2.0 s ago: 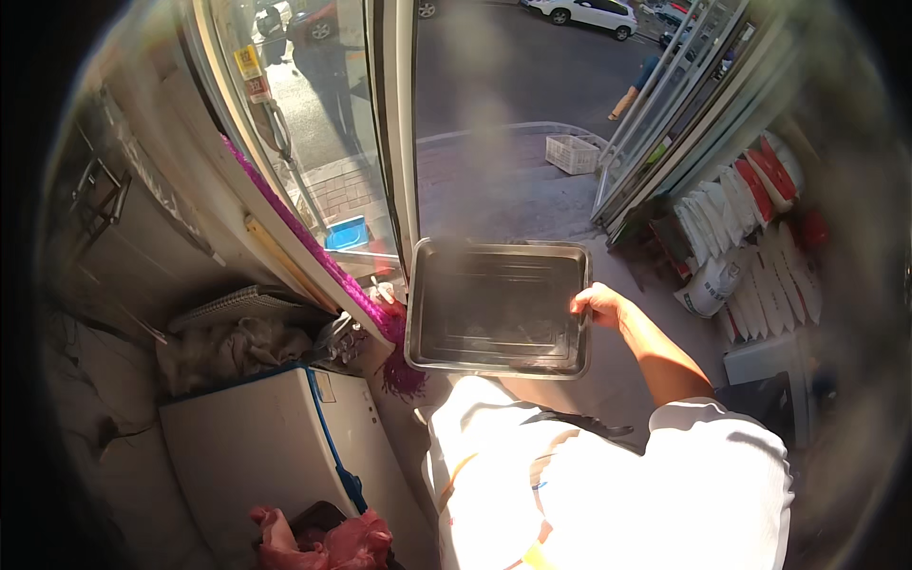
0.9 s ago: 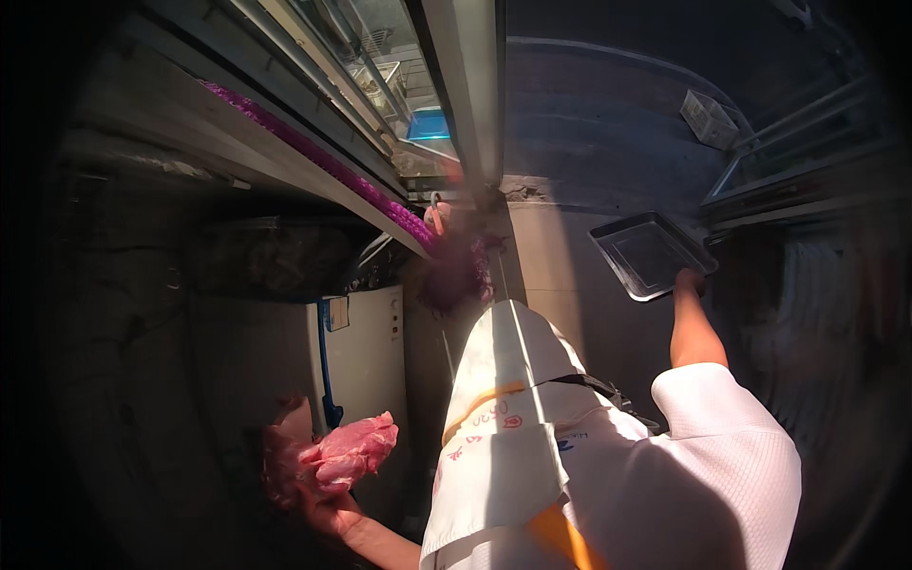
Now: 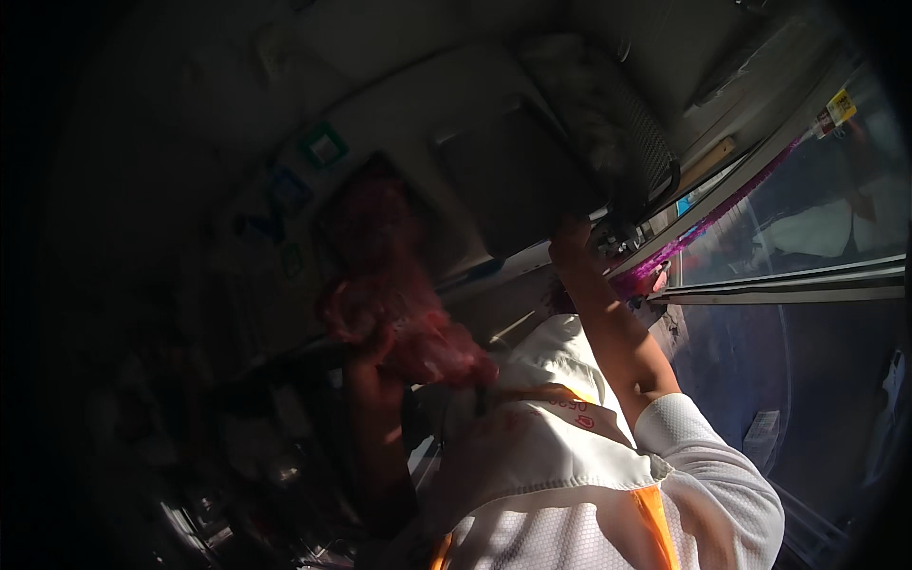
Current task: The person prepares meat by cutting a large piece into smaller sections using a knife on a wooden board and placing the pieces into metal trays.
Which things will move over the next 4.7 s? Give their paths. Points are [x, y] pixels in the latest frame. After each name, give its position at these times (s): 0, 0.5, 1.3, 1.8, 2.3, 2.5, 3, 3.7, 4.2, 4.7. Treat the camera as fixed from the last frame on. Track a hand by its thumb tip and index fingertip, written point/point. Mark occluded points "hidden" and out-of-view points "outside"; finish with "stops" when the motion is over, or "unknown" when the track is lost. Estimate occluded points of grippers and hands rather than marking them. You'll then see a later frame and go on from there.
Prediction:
rectangular metal tray: [513, 178] [468, 181] [468, 181] [468, 181] [468, 181] [468, 181] [468, 181] hidden hidden hidden
long strip of raw pork: [406, 325] [422, 178] [482, 151] [488, 146] [488, 147] [494, 150] [491, 196] hidden hidden hidden
left hand: [378, 333]/[362, 295] [440, 228]/[404, 204] [505, 182]/[487, 174] [496, 181]/[489, 179] [509, 212]/[496, 199] [514, 227]/[506, 214] [463, 425]/[462, 416] [585, 546]/[581, 538] [645, 516]/[645, 511] outside
right hand: [553, 211]/[555, 203] [496, 152]/[464, 194] [504, 162]/[508, 144] [520, 195]/[523, 166] [540, 208]/[535, 180] [558, 198]/[551, 184] [511, 296]/[495, 283] [482, 360]/[481, 358] [473, 549]/[468, 548] outside

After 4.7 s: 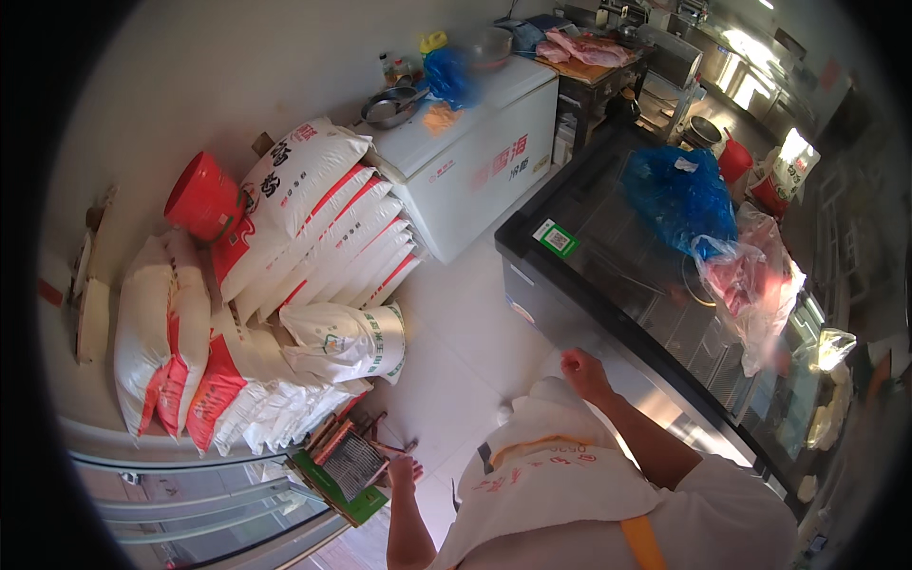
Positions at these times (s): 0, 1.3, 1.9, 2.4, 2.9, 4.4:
left hand: [411, 457]/[411, 457] [476, 114]/[480, 117] [542, 68]/[545, 71] [584, 60]/[580, 68] [587, 66]/[578, 72] [581, 50]/[572, 55]
right hand: [561, 365]/[563, 356] [562, 164]/[567, 164] [604, 90]/[607, 91] [624, 60]/[626, 60] [600, 52]/[604, 61] [609, 63]/[605, 66]

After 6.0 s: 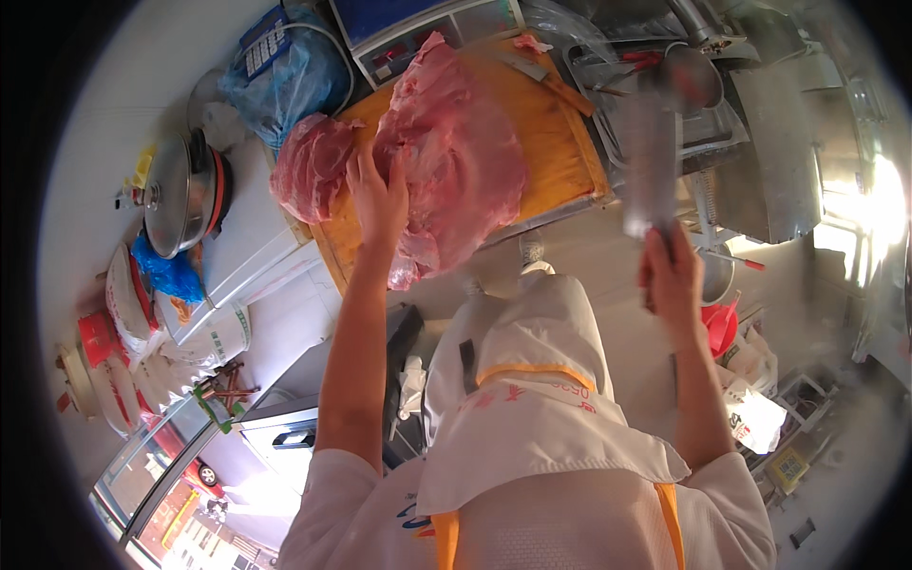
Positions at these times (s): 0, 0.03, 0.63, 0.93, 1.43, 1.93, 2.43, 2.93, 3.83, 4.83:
large slab of raw pork: [446, 164] [448, 162] [437, 162] [432, 163] [433, 166] [437, 170] [446, 178] [441, 183] [450, 189] [443, 176]
broad cleaver with dark red handle: [651, 178] [629, 173] [457, 108] [448, 97] [444, 92] [436, 83] [474, 150] [465, 145] [469, 179] [494, 208]
right hand: [650, 233]/[651, 232] [629, 229]/[632, 231] [473, 174]/[478, 159] [457, 143]/[464, 132] [454, 133]/[462, 122] [449, 132]/[465, 114] [486, 193]/[509, 191] [493, 208]/[498, 194] [499, 259]/[508, 237] [526, 283]/[537, 272]

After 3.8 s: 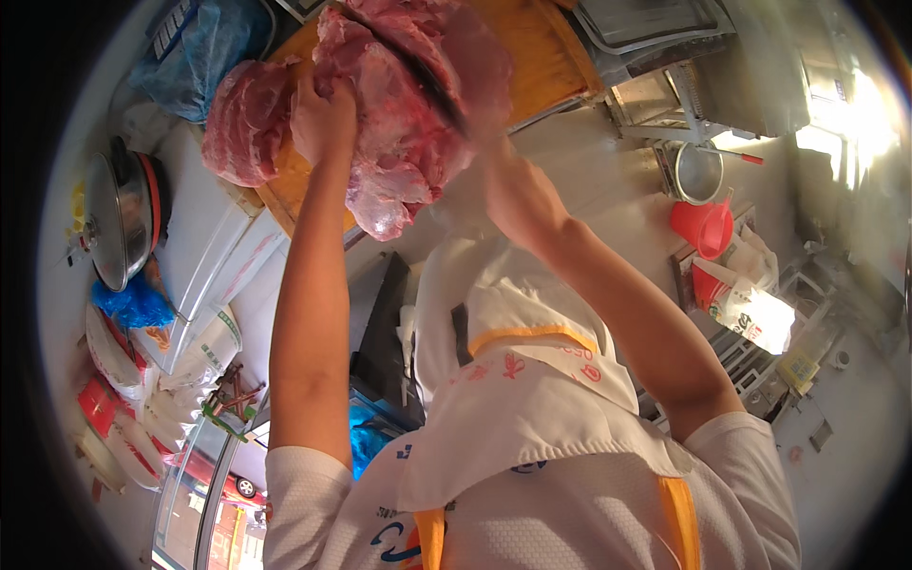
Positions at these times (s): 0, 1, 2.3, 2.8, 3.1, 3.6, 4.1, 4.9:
broad cleaver with dark red handle: [430, 88] [470, 109] [381, 34] [481, 128] [493, 135] [431, 85] [480, 148] [480, 130]
left hand: [336, 75]/[311, 66] [330, 85]/[311, 76] [332, 79]/[314, 71] [323, 83]/[308, 73] stops
right hand: [485, 172]/[490, 146] [529, 190]/[540, 175] [428, 93]/[432, 76] [550, 214]/[556, 197] [546, 212]/[560, 197] [475, 174]/[482, 147] [522, 226]/[527, 216] [539, 203]/[548, 196]

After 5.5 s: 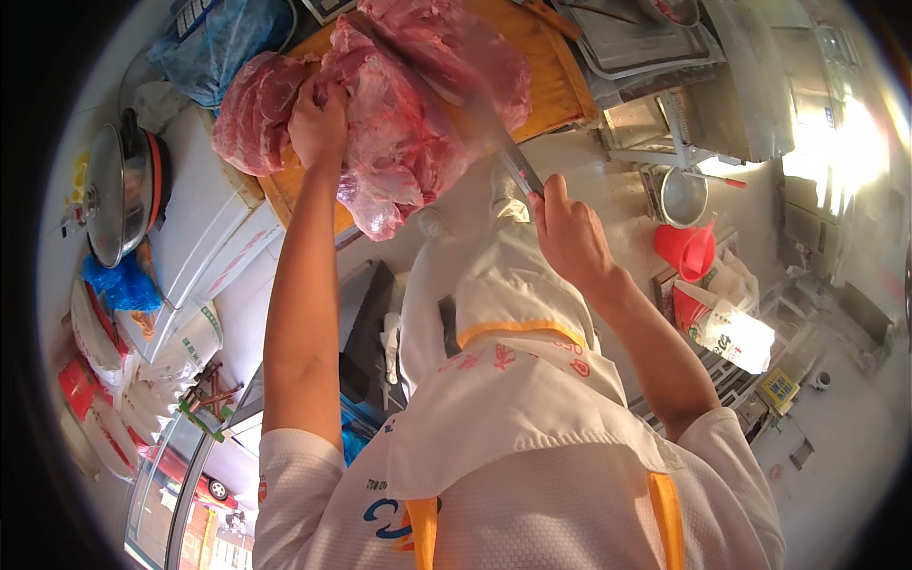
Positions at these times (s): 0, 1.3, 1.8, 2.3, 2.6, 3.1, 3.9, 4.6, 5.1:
large slab of raw pork: [402, 114] [371, 121] [369, 121] [361, 120] [362, 117] [363, 119] [369, 124] stops
broad cleaver with dark red handle: [506, 145] [513, 170] [486, 151] [417, 57] [386, 37] [390, 34] [607, 62] [633, 29] [638, 39]
left hand: [335, 82]/[321, 75] [464, 168]/[471, 149] [447, 185]/[451, 172] [432, 184]/[436, 177] [430, 189]/[435, 180] [421, 184]/[425, 175] [454, 182]/[446, 158] [501, 91]/[435, 94] [495, 86]/[467, 96]
right hand: [537, 201]/[553, 203] [538, 229]/[551, 227] [523, 208]/[531, 202] [486, 138]/[491, 129] [422, 73]/[424, 66] [441, 76]/[440, 62] [622, 118]/[640, 118] [632, 76]/[640, 59] [458, 39]/[460, 45]

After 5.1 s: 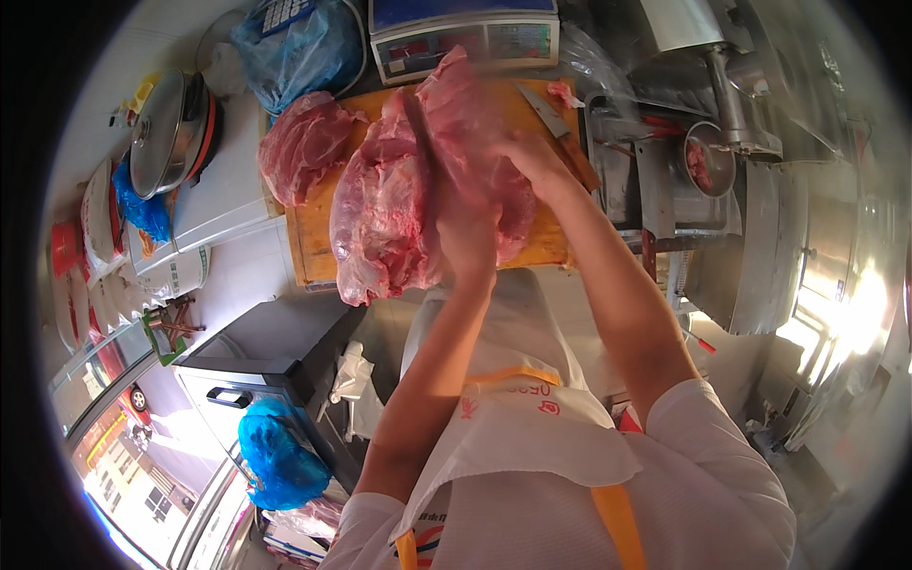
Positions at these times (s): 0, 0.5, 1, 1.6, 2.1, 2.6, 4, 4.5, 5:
lean tapered section of raw pork: [480, 150] [502, 179] [502, 181] [500, 182] [498, 177] [497, 174] [505, 182] [503, 180] [507, 189]
small pointed knife with wooden handle: [560, 131] [560, 131] [560, 131] [560, 131] [560, 131] [560, 131] [560, 131] [562, 141] [599, 207]
left hand: [500, 209]/[476, 206] [508, 237]/[507, 222] [517, 257]/[518, 231] [492, 259]/[486, 240] [516, 232]/[520, 222] [511, 241]/[519, 230] [528, 234]/[526, 215] [528, 226]/[519, 213] [490, 228]/[497, 207]
right hand: [487, 151]/[490, 152] [531, 163]/[533, 168] [526, 219]/[539, 173] [533, 232]/[556, 195] [526, 243]/[548, 204] [526, 243]/[528, 225] [578, 175]/[585, 159] [573, 173]/[578, 157] [598, 238]/[591, 248]

